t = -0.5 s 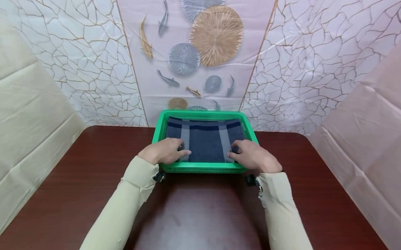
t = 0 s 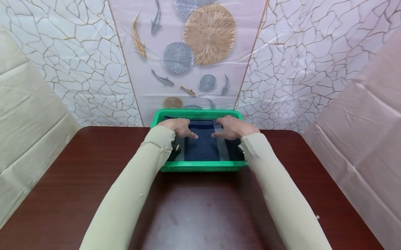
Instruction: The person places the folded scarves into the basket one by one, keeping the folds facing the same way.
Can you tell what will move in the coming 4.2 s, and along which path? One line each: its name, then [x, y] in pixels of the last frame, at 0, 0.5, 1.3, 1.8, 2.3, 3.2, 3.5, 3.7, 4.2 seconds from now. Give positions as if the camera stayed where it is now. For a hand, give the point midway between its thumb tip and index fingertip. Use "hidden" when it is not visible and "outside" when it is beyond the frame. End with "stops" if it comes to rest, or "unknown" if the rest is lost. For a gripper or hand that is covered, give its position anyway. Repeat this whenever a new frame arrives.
left hand: [197, 129] [195, 131] [198, 133] [204, 138] [187, 138] [175, 144] [175, 144] [178, 145] [177, 163]
right hand: [217, 129] [216, 130] [210, 131] [204, 137] [214, 141] [232, 145] [232, 145] [233, 144] [236, 156]

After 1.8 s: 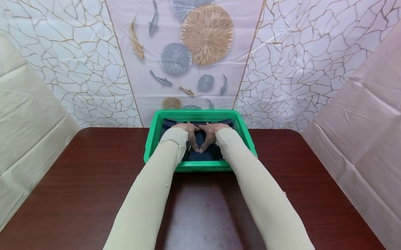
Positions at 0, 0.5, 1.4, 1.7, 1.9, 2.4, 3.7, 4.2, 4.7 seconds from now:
left hand: [203, 138] [186, 139] [174, 144] [174, 144] [177, 146] [176, 163] [170, 165] stops
right hand: [203, 137] [213, 140] [231, 145] [231, 144] [231, 144] [235, 155] [235, 159] stops

